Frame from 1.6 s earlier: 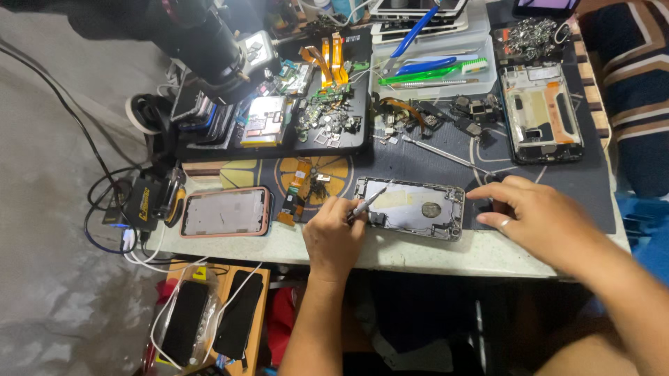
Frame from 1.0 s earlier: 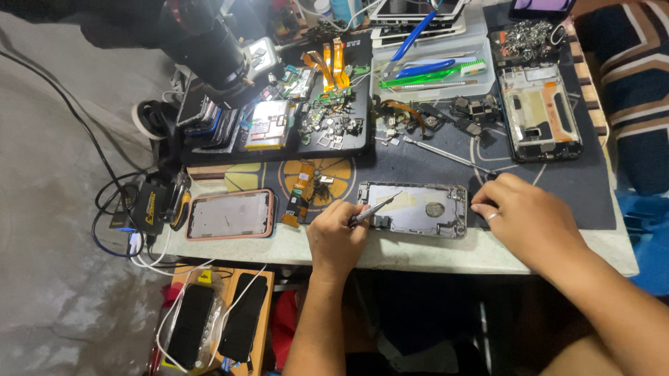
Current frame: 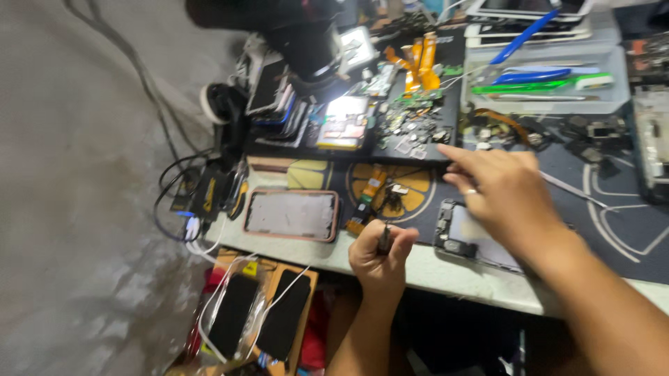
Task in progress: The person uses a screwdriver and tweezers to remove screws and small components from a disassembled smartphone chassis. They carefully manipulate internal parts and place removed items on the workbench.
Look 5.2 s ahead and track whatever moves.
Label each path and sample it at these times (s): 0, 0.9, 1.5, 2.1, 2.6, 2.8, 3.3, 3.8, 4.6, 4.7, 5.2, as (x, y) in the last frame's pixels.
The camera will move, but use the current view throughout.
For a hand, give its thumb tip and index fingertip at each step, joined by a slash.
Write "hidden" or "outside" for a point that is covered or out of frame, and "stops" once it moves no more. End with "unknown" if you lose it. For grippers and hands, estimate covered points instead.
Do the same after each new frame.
red-capped precision screwdriver: (385, 239) (414, 202) (440, 190) (461, 197) (468, 189) (472, 187) (474, 185) (485, 180) (483, 178) (485, 182) (482, 185)
open silver smartphone chassis: (481, 240) (507, 239) (531, 235) (530, 230) stops
left hand: (411, 231)/(404, 241) (416, 218)/(410, 199) (436, 203)/(397, 183) (459, 203)/(444, 186) (463, 193)/(456, 183) (464, 191)/(459, 178) (467, 190)/(465, 175) (478, 186)/(480, 165) (484, 180)/(480, 162) (490, 186)/(477, 161) (495, 186)/(476, 158)
right hand: (449, 182)/(443, 152) (545, 283)/(534, 221) (566, 283)/(552, 227) (567, 276)/(549, 221) (567, 278)/(545, 218) stops

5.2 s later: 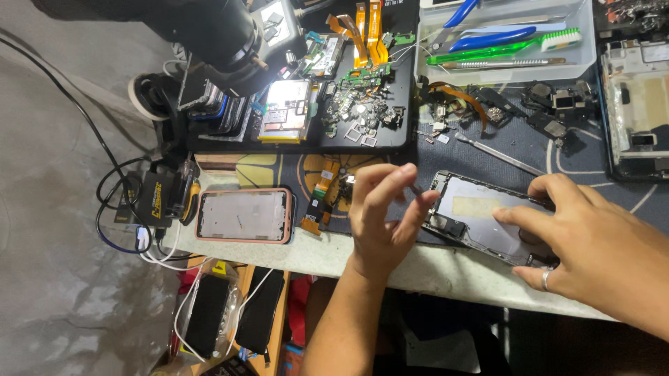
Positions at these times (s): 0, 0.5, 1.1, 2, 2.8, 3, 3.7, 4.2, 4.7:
red-capped precision screwdriver: (418, 191) (418, 190) (398, 189) (408, 194) (373, 189) (371, 188) (379, 192) (384, 193) (383, 188)
open silver smartphone chassis: (488, 219) (489, 219) (485, 220) (473, 228) stops
left hand: (435, 188)/(407, 163) (431, 191)/(408, 167) (405, 187)/(373, 167) (404, 193)/(363, 172) (374, 187)/(336, 175) (368, 186)/(331, 175) (382, 187)/(350, 178) (389, 186)/(358, 174) (386, 189)/(351, 182)
right hand: (518, 273)/(499, 211) (520, 275)/(502, 212) (518, 275)/(503, 218) (466, 228)/(468, 207) (446, 212)/(441, 191) (436, 208)/(426, 187) (437, 205)/(424, 189) (438, 205)/(424, 187) (497, 301)/(483, 219)

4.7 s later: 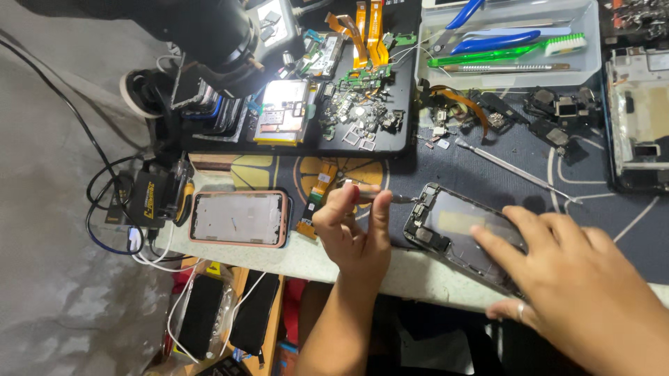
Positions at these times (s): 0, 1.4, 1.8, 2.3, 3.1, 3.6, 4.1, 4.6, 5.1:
red-capped precision screwdriver: (383, 197) (394, 196) (401, 181) (419, 179) (438, 184) (441, 193) (444, 195) (438, 195) (437, 185)
open silver smartphone chassis: (473, 240) (478, 244) (478, 250) (477, 248) (477, 242) (474, 240) (488, 254) (484, 252) (482, 249)
left hand: (386, 198)/(350, 191) (396, 205)/(371, 190) (404, 187)/(382, 171) (414, 187)/(412, 163) (438, 185)/(432, 164) (449, 192)/(435, 168) (447, 195)/(445, 171) (442, 196)/(439, 172) (436, 186)/(430, 158)
right hand: (495, 311)/(483, 227) (515, 309)/(484, 242) (516, 316)/(482, 249) (511, 303)/(485, 245) (510, 306)/(487, 243) (498, 296)/(482, 243) (469, 232)/(465, 201) (464, 203)/(451, 186) (460, 204)/(451, 191)

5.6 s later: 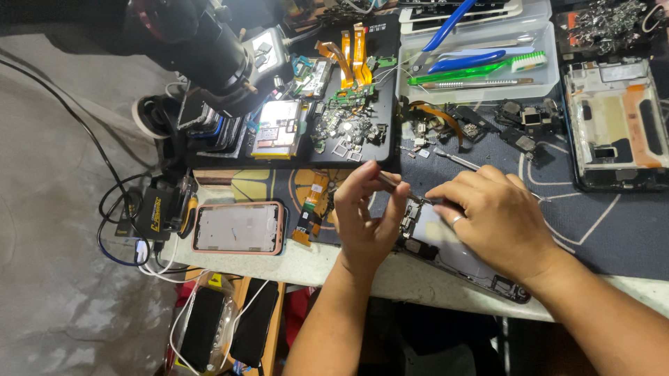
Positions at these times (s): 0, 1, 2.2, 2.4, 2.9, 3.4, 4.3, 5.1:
red-capped precision screwdriver: (402, 191) (393, 181) (357, 177) (355, 177) (350, 175) (356, 174) (416, 191) (418, 192)
small black phone component: hidden hidden hidden hidden (436, 209) (456, 192) (445, 191) (443, 196)
left hand: (404, 187)/(370, 165) (403, 180)/(359, 154) (363, 173)/(316, 157) (362, 175)/(313, 160) (358, 173)/(311, 160) (362, 171)/(314, 157) (434, 196)/(435, 184) (435, 199)/(428, 198)
right hand: (435, 212)/(434, 199) (423, 203)/(425, 190) (424, 229)/(413, 206) (426, 227)/(415, 204) (441, 218)/(437, 202) (458, 206)/(459, 185) (454, 200)/(455, 180) (451, 205)/(449, 189)

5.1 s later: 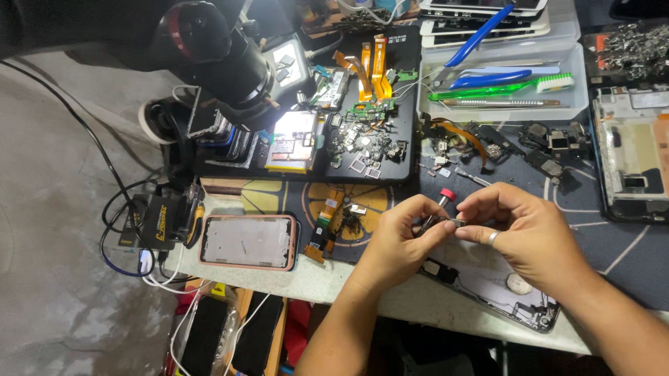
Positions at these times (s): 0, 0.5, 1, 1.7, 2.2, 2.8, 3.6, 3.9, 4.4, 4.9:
red-capped precision screwdriver: (433, 216) (428, 215) (426, 215) (429, 213) (371, 198) (350, 215) (385, 228) (385, 228) (383, 225) hidden
small black phone component: (458, 221) (455, 223) (455, 220) (458, 220) (398, 193) hidden hidden hidden hidden (371, 225)
left hand: (451, 225)/(443, 223) (445, 223)/(442, 218) (448, 227)/(444, 218) (447, 223)/(445, 218) (389, 199)/(387, 195) (370, 225)/(364, 216) (387, 234)/(395, 223) (387, 234)/(394, 224) (386, 235)/(392, 223) (406, 268)/(407, 257)
right hand: (465, 230)/(464, 214) (470, 223)/(466, 213) (465, 228)/(467, 211) (467, 229)/(467, 210) (481, 214)/(479, 204) (458, 244)/(455, 227) (447, 237)/(430, 224) (457, 236)/(433, 223) (456, 235)/(450, 214) (493, 328)/(483, 239)

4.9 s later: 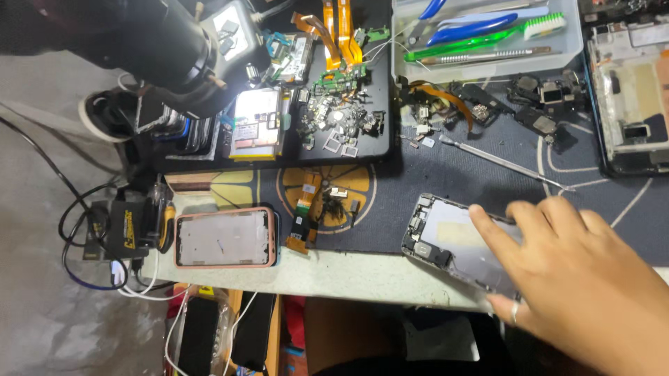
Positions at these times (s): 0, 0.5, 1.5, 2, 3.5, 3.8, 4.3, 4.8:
red-capped precision screwdriver: hidden hidden (374, 206) (413, 187) (418, 188) (404, 187) (323, 197) (352, 196)
left hand: (393, 256)/(393, 246) (411, 280)/(408, 271) (410, 224)/(408, 215) (433, 203)/(423, 208) (437, 204)/(430, 201) (431, 199)/(422, 200) (305, 184)/(276, 158) (340, 183)/(317, 177)
right hand: (493, 303)/(479, 210) (505, 312)/(485, 217) (493, 310)/(487, 220) (484, 307)/(480, 216) (488, 307)/(486, 219) (492, 310)/(489, 219) (495, 309)/(485, 214) (488, 313)/(485, 217)

